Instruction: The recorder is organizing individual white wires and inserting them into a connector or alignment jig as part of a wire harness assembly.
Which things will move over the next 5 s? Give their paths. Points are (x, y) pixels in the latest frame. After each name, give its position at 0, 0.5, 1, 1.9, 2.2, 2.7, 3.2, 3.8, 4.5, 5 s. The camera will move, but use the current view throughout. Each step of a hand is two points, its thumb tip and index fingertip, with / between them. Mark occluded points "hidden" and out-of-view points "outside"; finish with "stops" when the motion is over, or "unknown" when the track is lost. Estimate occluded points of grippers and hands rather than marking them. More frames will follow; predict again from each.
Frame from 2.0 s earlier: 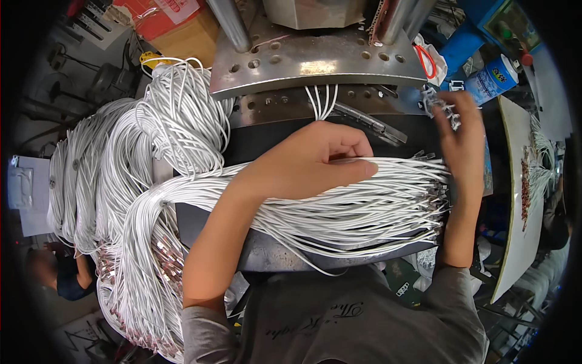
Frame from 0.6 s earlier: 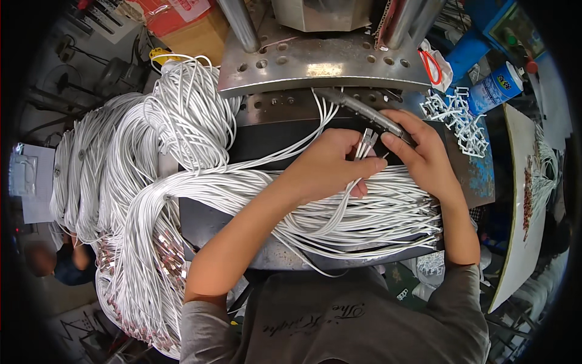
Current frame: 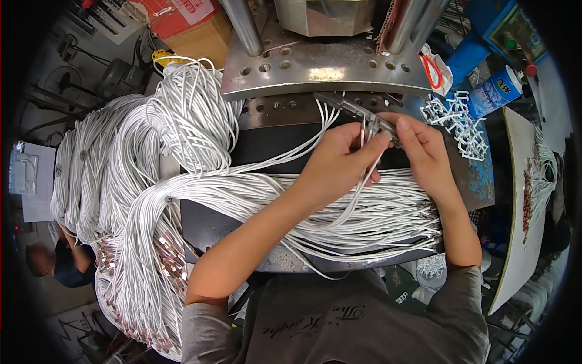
metal bar jig: (362, 114) (369, 116) (386, 115) (371, 117) (377, 110) (386, 129) (376, 139) (376, 139) (368, 136) (355, 89)
set of four white cables: (326, 118) (326, 118) (326, 118) (326, 118) (326, 118) (326, 118) (321, 95) (270, 104) hidden hidden
set of four white cables: (368, 150) (363, 153) (365, 154) (367, 155) (368, 155) (387, 161) (378, 166) (378, 166) (378, 166) (359, 120)
left hand: (385, 140)/(385, 150) (381, 139)/(378, 149) (374, 131)/(371, 140) (377, 134)/(374, 143) (367, 122)/(368, 132) (353, 121)/(342, 117) (338, 104)/(338, 113) (268, 126)/(273, 134) (280, 145)/(273, 132) (375, 156)/(371, 146)
right hand: (398, 122)/(379, 118) (392, 135)/(382, 120) (392, 134)/(387, 117) (392, 135)/(386, 120) (402, 130)/(397, 116) (411, 143)/(409, 131) (381, 65)/(381, 49) (383, 59)/(382, 47) (406, 143)/(410, 134) (390, 93)/(392, 86)

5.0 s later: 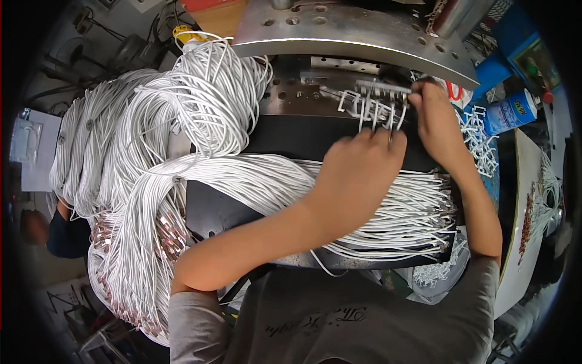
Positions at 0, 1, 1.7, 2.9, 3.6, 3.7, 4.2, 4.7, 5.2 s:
set of four white cables: (381, 120) (362, 104) (360, 100) (346, 85) (350, 101) stops
left hand: (393, 157)/(391, 147) (367, 89)/(357, 81) (351, 73)/(344, 53) (349, 126)/(355, 108) stops
right hand: (412, 98)/(414, 92) (384, 70)/(385, 57) (378, 82)/(379, 78) (375, 70)/(377, 58) (370, 70)/(372, 57) (368, 70)/(369, 56) (366, 68)/(366, 56) (380, 70)/(379, 56) (403, 258)/(397, 230)

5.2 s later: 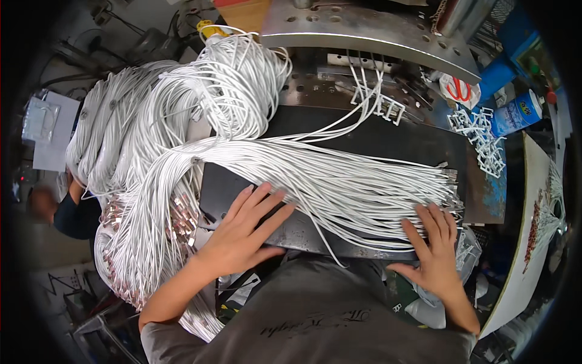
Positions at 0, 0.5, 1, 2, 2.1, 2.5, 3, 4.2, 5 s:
large bundle of white cables: (232, 91) (232, 91) (232, 91) (182, 104) (181, 106) (185, 116) (56, 164) (85, 95) (85, 95)
few loose white cables: hidden hidden hidden hidden hidden hidden hidden (309, 77) (342, 83)
left hand: (273, 241)/(291, 206) (262, 231)/(292, 199) (190, 179)/(197, 160) (200, 122)/(189, 101) (204, 114)/(180, 108) (217, 131)/(178, 122) unknown
right hand: (411, 255)/(408, 225) (427, 256)/(414, 221) (415, 255)/(416, 213) (234, 137)/(214, 85) (231, 141)/(210, 102) (261, 147)/(238, 122) (253, 125)/(252, 81) (247, 135)/(246, 94) (356, 127)/(361, 92)

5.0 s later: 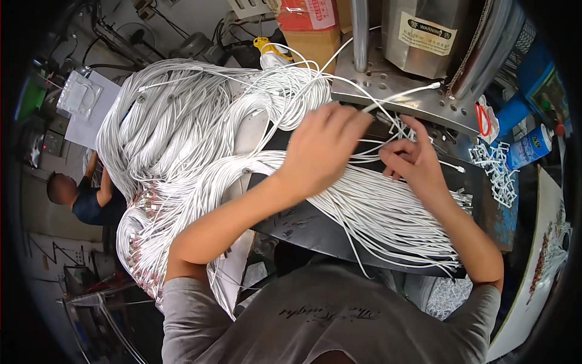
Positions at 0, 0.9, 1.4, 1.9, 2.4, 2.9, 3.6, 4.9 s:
few loose white cables: (377, 114) (375, 151) (412, 186) (418, 170) (390, 259) (401, 271) (195, 107) (243, 104)
white plastic sprue: (405, 133) (405, 133) (405, 133) (405, 133) (405, 133) (405, 133) (405, 133) (419, 148)
left hand: (348, 154)/(361, 115) (365, 172)/(376, 121) (372, 221)/(384, 204) (393, 158)/(412, 151) (380, 255)/(395, 250) (381, 268)/(392, 263) (203, 104)/(206, 104) (389, 176)/(386, 164)
right hand: (387, 152)/(392, 123) (394, 143)/(389, 140) (430, 173)/(431, 158) (437, 168)/(442, 161) (454, 246)/(455, 227) (438, 216)/(440, 203) (437, 204)/(438, 190) (435, 152)/(438, 142)

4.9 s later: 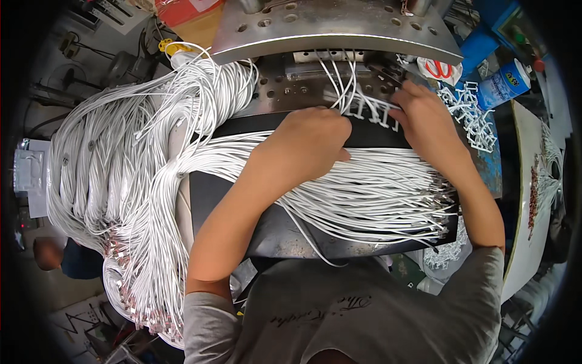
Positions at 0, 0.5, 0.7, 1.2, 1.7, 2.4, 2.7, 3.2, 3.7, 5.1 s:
metal bar jig: (366, 105) (366, 105) (366, 105) (393, 111) (400, 104) (370, 91) (367, 93) (367, 94) (381, 100) (406, 122)
set of four white cables: hidden (365, 143) (369, 143) (436, 219) (388, 151) (370, 138) (375, 132) (375, 138) (380, 141) (404, 153)
white plastic sprue: (371, 109) (394, 112) (425, 102) hidden hidden hidden hidden hidden hidden hidden
left hand: (342, 151)/(335, 138) (343, 155)/(337, 147) (349, 151)/(341, 144) (400, 204)/(398, 209) (396, 157)/(395, 164) (391, 140)/(379, 149) (395, 129)/(391, 141) (394, 124)/(393, 137) (392, 122)/(388, 135) (375, 110)/(366, 105)
right hand: (392, 109)/(394, 96) (405, 102)/(405, 106) (434, 96)/(433, 100) (421, 126)/(426, 109) (419, 139)/(414, 128) (402, 116)/(390, 105) (403, 109)/(385, 102) (406, 106)/(386, 101) (397, 122)/(391, 102) (422, 133)/(419, 118)

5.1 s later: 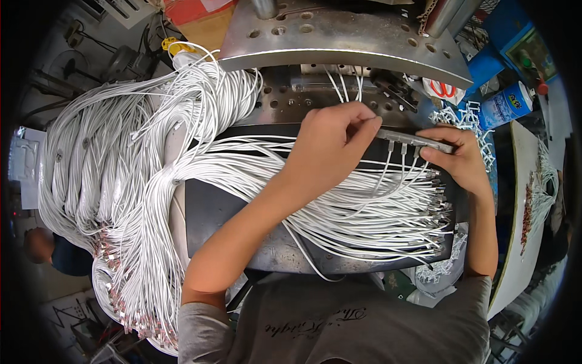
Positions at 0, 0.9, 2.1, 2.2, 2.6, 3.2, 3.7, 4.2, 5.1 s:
metal bar jig: hidden hidden (338, 96) (345, 112) (345, 112) (345, 112) (345, 112) (345, 112) hidden
metal bar jig: (406, 139) (382, 144) (382, 144) (382, 144) (382, 144) (392, 142) (358, 79) hidden hidden
set of four white cables: (348, 91) (340, 126) (289, 138) (164, 179) hidden hidden hidden hidden hidden
set of four white cables: (402, 170) (392, 171) (392, 171) (392, 171) (392, 171) (392, 171) (365, 114) (347, 129) (350, 111)
white plastic sprue: hidden hidden (358, 83) (363, 93) (351, 97) hidden hidden hidden hidden
left hand: (376, 126)/(367, 121) (362, 74)/(357, 70) (296, 191)/(279, 197) (195, 132)/(183, 130) (275, 121)/(277, 104) (356, 167)/(356, 152) (379, 160)/(367, 156) (365, 89)/(351, 94) (340, 78)/(329, 53)
right hand: (421, 150)/(418, 135) (379, 62)/(382, 40) (389, 101)/(392, 116) (395, 106)/(398, 116) (375, 116)/(377, 113) (433, 153)/(433, 142) (401, 87)/(400, 77) (393, 58)/(391, 39) (350, 81)/(352, 65)

